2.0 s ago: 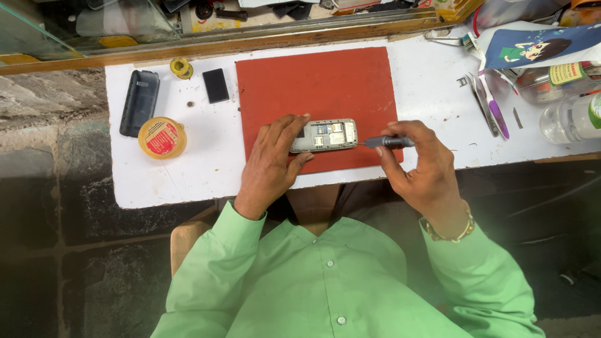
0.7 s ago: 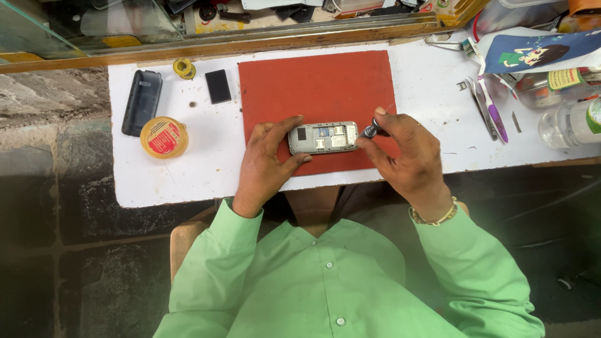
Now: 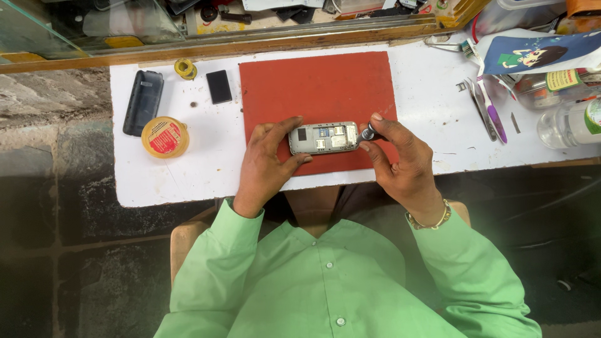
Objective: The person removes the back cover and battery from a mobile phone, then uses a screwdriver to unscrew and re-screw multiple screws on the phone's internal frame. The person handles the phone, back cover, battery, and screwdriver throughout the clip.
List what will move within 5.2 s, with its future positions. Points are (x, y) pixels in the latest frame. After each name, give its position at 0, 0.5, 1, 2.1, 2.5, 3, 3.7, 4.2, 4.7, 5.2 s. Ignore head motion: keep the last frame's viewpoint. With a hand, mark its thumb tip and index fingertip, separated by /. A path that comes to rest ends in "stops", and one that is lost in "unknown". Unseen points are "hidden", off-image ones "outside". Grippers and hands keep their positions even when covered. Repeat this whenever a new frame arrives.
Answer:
silver mobile phone body: (323, 138) (323, 137) (324, 138) (325, 153) (325, 150) (324, 140) stops
left hand: (311, 161)/(299, 118) (311, 161)/(300, 118) (311, 161)/(299, 119) outside/(424, 309) (320, 177)/(312, 145) (314, 161)/(305, 121) stops
right hand: (362, 144)/(375, 117) (356, 143)/(386, 123) (360, 147)/(379, 121) (365, 142)/(385, 120) (364, 143)/(388, 124) (360, 149)/(381, 126) (361, 149)/(381, 125) (357, 149)/(383, 124) (367, 149)/(379, 124) (361, 150)/(388, 128)

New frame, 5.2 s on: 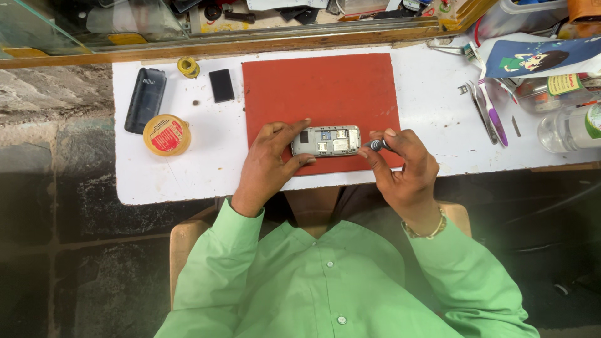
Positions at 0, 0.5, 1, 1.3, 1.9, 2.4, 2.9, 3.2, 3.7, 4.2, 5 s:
right hand: (362, 151)/(390, 130) (369, 149)/(379, 132) (359, 145)/(373, 142) (366, 147)/(370, 138) (359, 145)/(363, 136) (360, 147)/(371, 132) (360, 149)/(372, 134) (366, 158)/(365, 145) (364, 151)/(366, 132) (359, 144)/(365, 128) (364, 149)/(358, 137)

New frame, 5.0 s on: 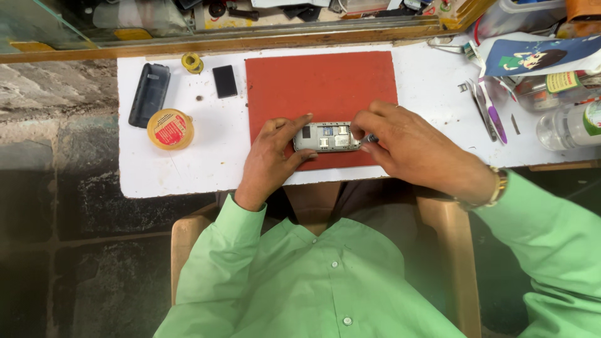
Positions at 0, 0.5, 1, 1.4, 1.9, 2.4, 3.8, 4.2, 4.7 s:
grey precision screwdriver: (370, 139) (368, 141) (384, 130) (380, 137) (370, 139) (377, 133) (368, 136) (405, 133) (406, 125)
right hand: (364, 146)/(359, 134) (359, 147)/(363, 129) (364, 136)/(389, 113) (364, 145)/(393, 124) (361, 150)/(381, 129) (368, 147)/(385, 120) (362, 146)/(380, 122) (392, 143)/(433, 124) (390, 135)/(437, 121)

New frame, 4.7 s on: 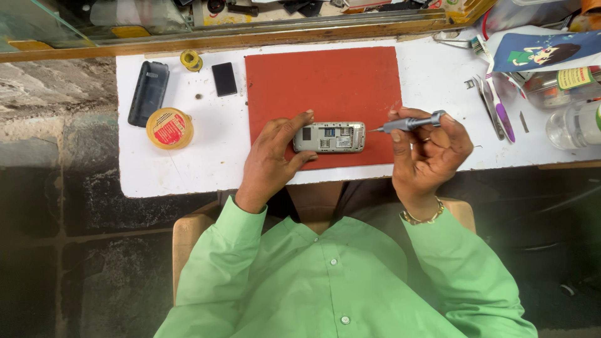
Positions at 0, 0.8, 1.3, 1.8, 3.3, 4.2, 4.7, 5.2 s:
grey precision screwdriver: (409, 123) (378, 101) (378, 102) (376, 100) (373, 108) stops
right hand: (394, 133)/(442, 119) (366, 113)/(391, 84) (361, 110)/(388, 81) (359, 109)/(383, 79) (370, 116)/(383, 92) (375, 113)/(386, 92) (376, 113)/(392, 93) (375, 118)/(390, 93)

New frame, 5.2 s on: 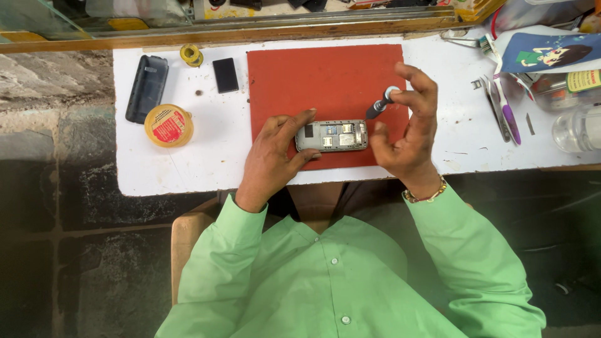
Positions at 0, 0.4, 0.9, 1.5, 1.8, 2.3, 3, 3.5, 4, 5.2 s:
grey precision screwdriver: (379, 105) (379, 102) (375, 106) (382, 100) (386, 101) (382, 105) (389, 107) (395, 116) (380, 123) (413, 130)
left hand: (319, 156)/(311, 110) (319, 156)/(310, 111) (319, 156)/(312, 111) (320, 157)/(312, 112) (319, 156)/(312, 112) (319, 156)/(312, 111) (319, 156)/(312, 111) (324, 144)/(317, 115) (277, 118)/(274, 113) (306, 159)/(293, 116)
right hand: (380, 118)/(396, 93) (367, 111)/(396, 85) (372, 113)/(392, 86) (370, 108)/(396, 84) (377, 110)/(401, 88) (369, 116)/(397, 91) (383, 114)/(400, 89) (383, 125)/(425, 100) (371, 134)/(412, 107) (404, 139)/(452, 122)

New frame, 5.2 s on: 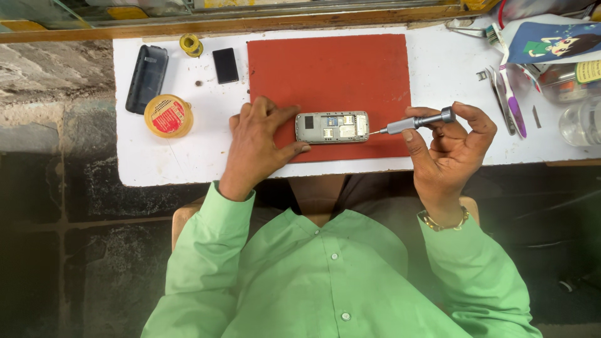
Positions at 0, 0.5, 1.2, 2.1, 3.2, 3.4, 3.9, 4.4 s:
grey precision screwdriver: (415, 122) (396, 139) (370, 145) (337, 139) (309, 125) (312, 121) stops
left hand: (307, 152)/(294, 108) (315, 150)/(306, 114) stops
right hand: (406, 131)/(455, 114) (389, 147)/(433, 134) (364, 154)/(391, 141) (335, 150)/(362, 132) (303, 140)/(313, 111) (300, 136)/(316, 108) (310, 143)/(322, 110) (316, 137)/(318, 112)

